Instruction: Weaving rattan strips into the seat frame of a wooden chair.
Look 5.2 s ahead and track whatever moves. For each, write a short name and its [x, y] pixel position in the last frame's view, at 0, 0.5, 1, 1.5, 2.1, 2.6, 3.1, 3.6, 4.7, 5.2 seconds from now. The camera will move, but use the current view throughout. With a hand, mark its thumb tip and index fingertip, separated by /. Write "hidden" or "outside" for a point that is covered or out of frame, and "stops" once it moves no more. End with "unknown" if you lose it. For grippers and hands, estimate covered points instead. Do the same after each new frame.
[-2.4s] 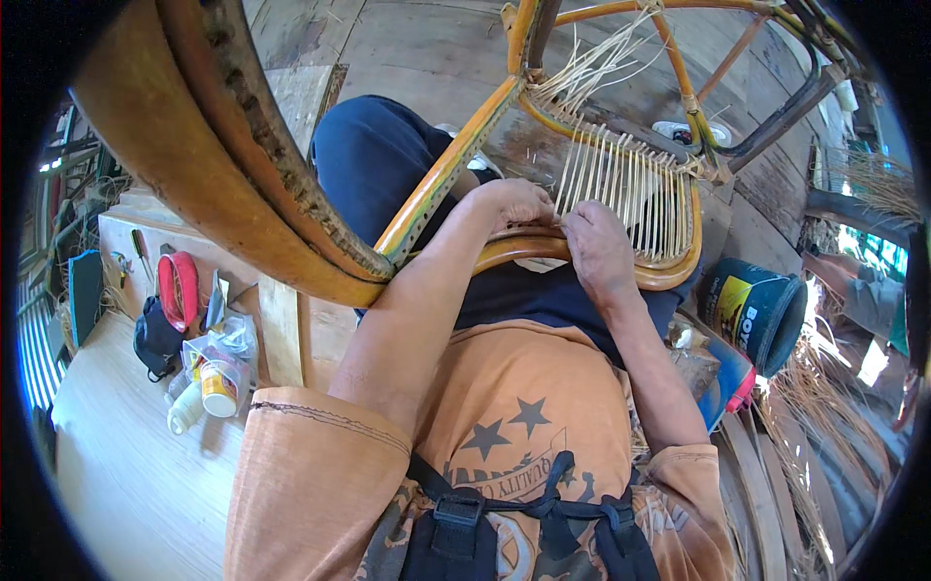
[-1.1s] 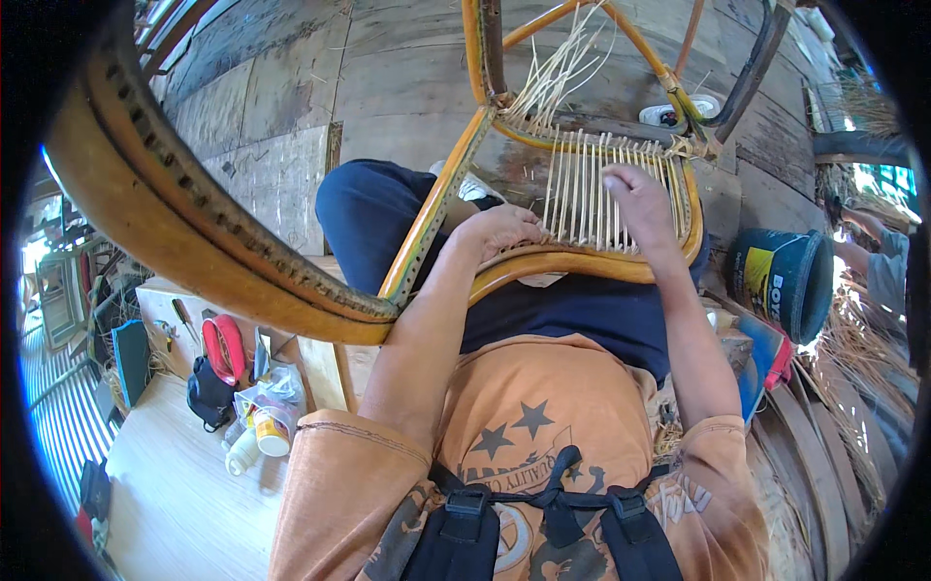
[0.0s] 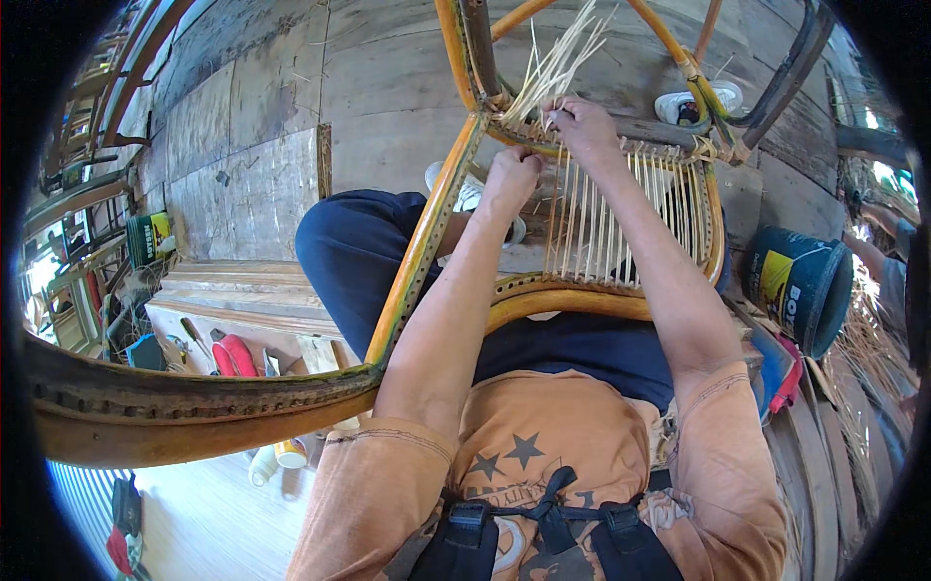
thin rattan strip: [560, 90] [538, 242] [494, 223] [516, 228] [510, 218] [545, 198] [536, 212] stops
left hand: [536, 159]/[537, 159] [547, 154]/[546, 166] [548, 160]/[546, 164] [556, 162]/[552, 168] [531, 186]/[535, 196] [530, 249]/[530, 243] [524, 252]/[528, 258] [514, 275]/[512, 280] [527, 237]/[525, 241] [528, 239]/[523, 245]
right hand: [556, 110]/[550, 109] [549, 210]/[538, 203] [561, 195]/[542, 182] [570, 163]/[558, 152] [571, 162]/[578, 167] [540, 218]/[548, 231] [552, 225]/[554, 240] [528, 258]/[525, 270] [516, 275]/[504, 285] [517, 278]/[502, 288]

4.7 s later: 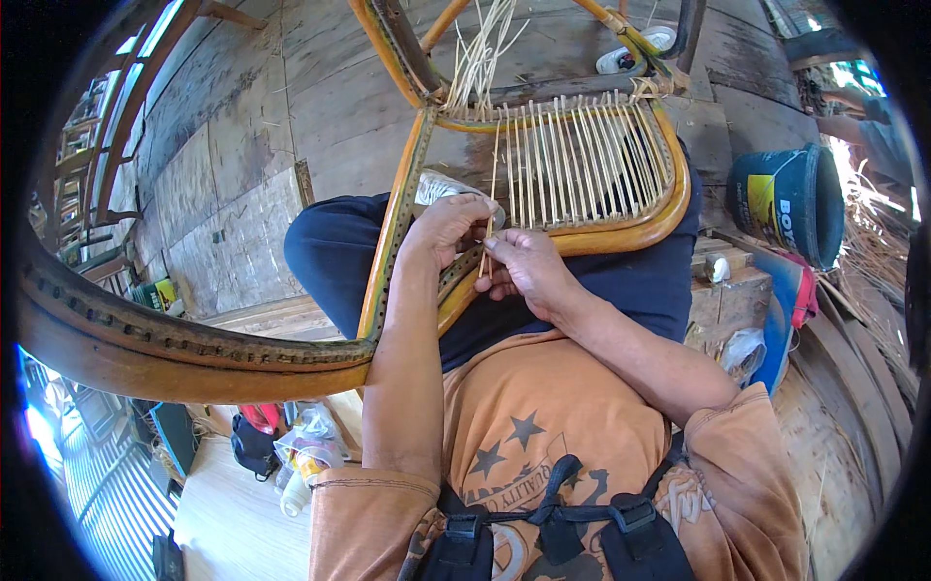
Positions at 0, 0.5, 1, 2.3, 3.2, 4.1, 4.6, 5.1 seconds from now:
thin rattan strip: [495, 182] [495, 181] [481, 199] [504, 194] [507, 189] [514, 182] [488, 165] [496, 167]
pruning shears: hidden hidden hidden [733, 323] [538, 245] [716, 294] [673, 384] [673, 384]
left hand: [495, 205]/[495, 210] [497, 207]/[495, 214] [484, 218]/[486, 222] [506, 223]/[507, 229] [514, 223]/[515, 232] [516, 221]/[517, 231] [480, 208]/[477, 217] [492, 214]/[490, 221]
right hand: [489, 239]/[481, 252] [492, 242]/[481, 256] [693, 264]/[684, 266] [718, 349]/[725, 331] [556, 265]/[596, 255] [700, 305]/[705, 314] [717, 317]/[719, 316] [729, 295]/[730, 294]

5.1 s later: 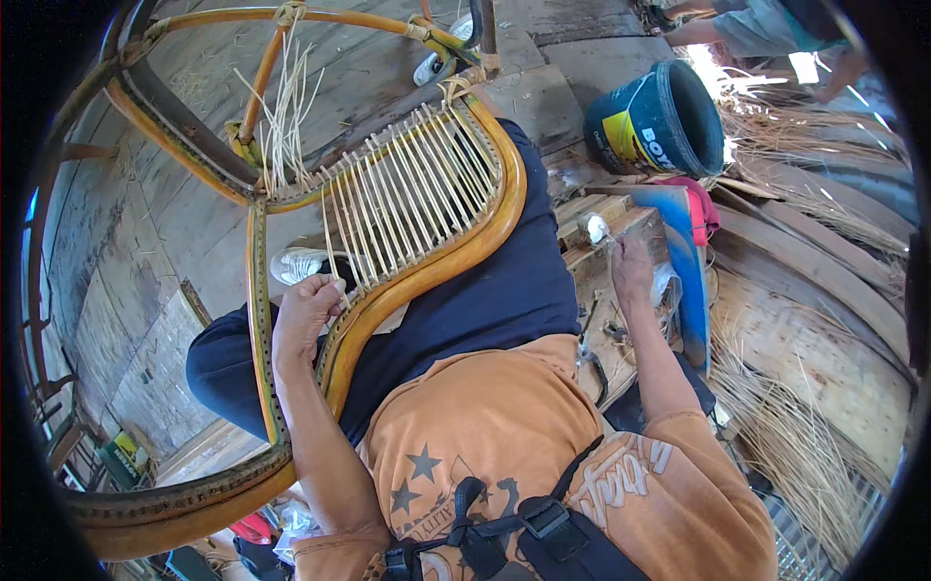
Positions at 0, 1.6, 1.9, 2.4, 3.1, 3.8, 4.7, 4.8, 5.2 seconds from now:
small glue applicator stick: [608, 244] [358, 256] [360, 255] [355, 258] [353, 260] [356, 261] [593, 177] [631, 214] [611, 248]
left hand: [340, 282]/[343, 288] [339, 249]/[345, 251] [339, 249]/[347, 253] [337, 250]/[344, 255] [337, 251]/[344, 257] [334, 250]/[342, 260] [324, 278]/[331, 280] [327, 280]/[332, 281] [345, 276]/[344, 285]
right hand: [617, 245]/[619, 243] [385, 236]/[389, 233] [385, 238]/[389, 235] [385, 240]/[386, 238] [386, 241]/[382, 240] [387, 243]/[383, 242] [609, 198]/[603, 195] [640, 228]/[636, 224] [626, 258]/[631, 252]

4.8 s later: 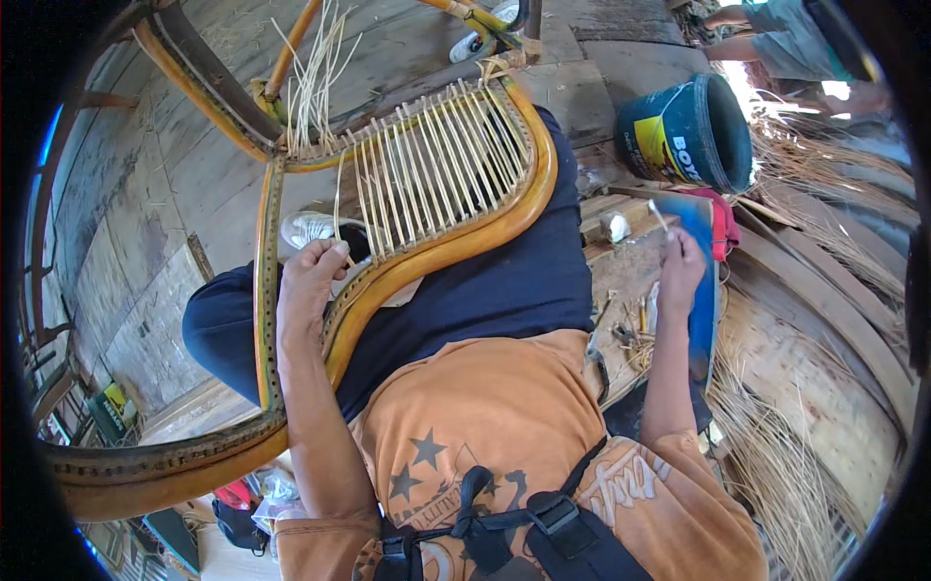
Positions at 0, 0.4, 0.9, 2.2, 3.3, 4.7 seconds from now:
thin rattan strip: [337, 200] [352, 203] [356, 207] [356, 207] [355, 203] [364, 174]
small glue applicator stick: [660, 219] [635, 250] [629, 258] stops
left hand: [346, 245]/[351, 247] [365, 242]/[362, 253] [369, 247]/[365, 260] [376, 244]/[378, 249] [374, 237]/[379, 248] [378, 271]/[384, 243]
right hand: [666, 235]/[662, 230] [645, 263]/[651, 257] [654, 236]/[667, 225] [402, 277]/[388, 265] [401, 289]/[389, 268] [393, 259]/[391, 248]

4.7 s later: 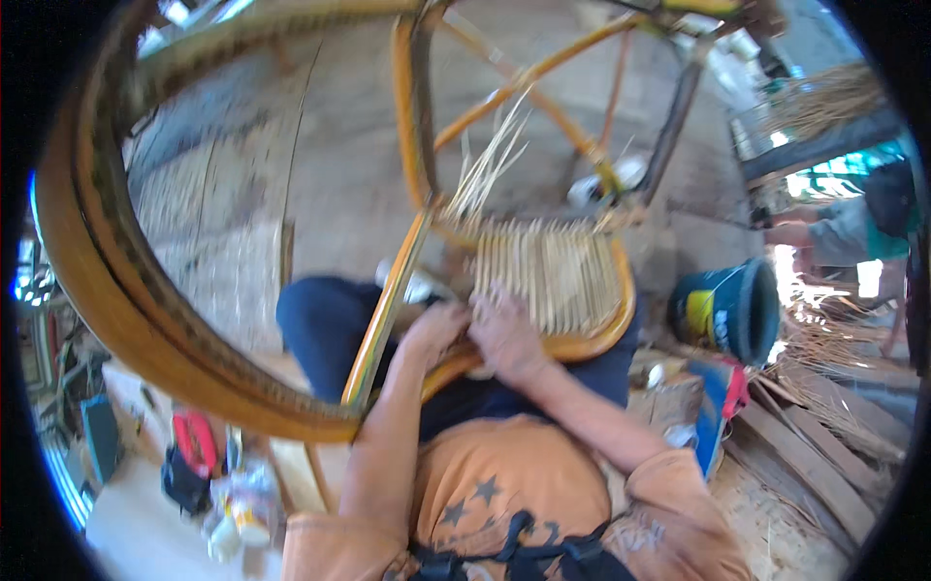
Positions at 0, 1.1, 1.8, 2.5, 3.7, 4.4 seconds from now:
left hand: [450, 344]/[465, 323] [446, 318]/[451, 312] [456, 320]/[463, 324] stops
right hand: [480, 339]/[481, 330] [464, 334]/[466, 331] [463, 360]/[470, 341] [462, 359]/[469, 342] [457, 360]/[464, 349] [455, 360]/[461, 346]

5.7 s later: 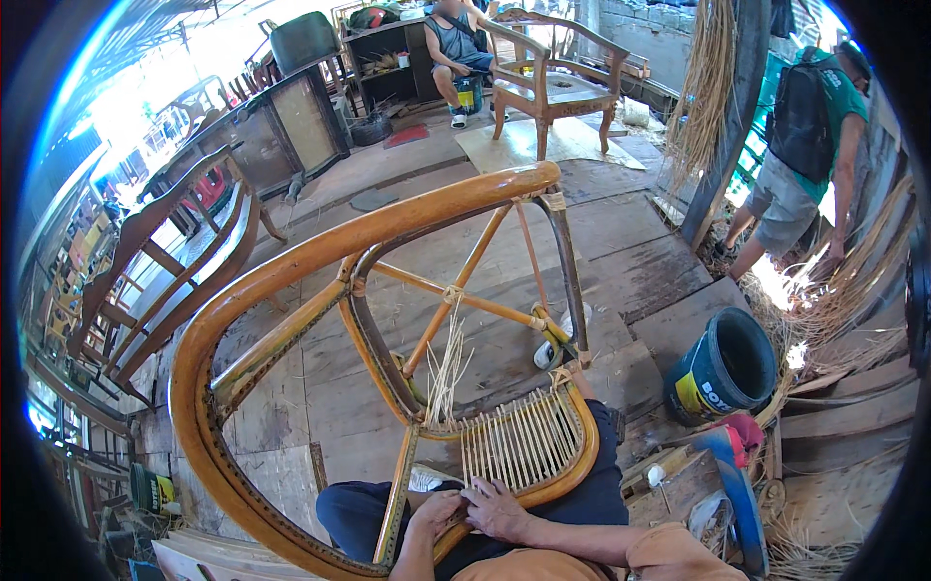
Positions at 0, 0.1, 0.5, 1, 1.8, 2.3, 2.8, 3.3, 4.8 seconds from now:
right hand: [472, 524]/[476, 515] [472, 524]/[477, 515] [474, 523]/[476, 513] [482, 535]/[475, 523] [482, 528]/[481, 522] [517, 493]/[516, 489] [573, 435]/[575, 429] [572, 436]/[574, 431] [562, 436]/[563, 433]

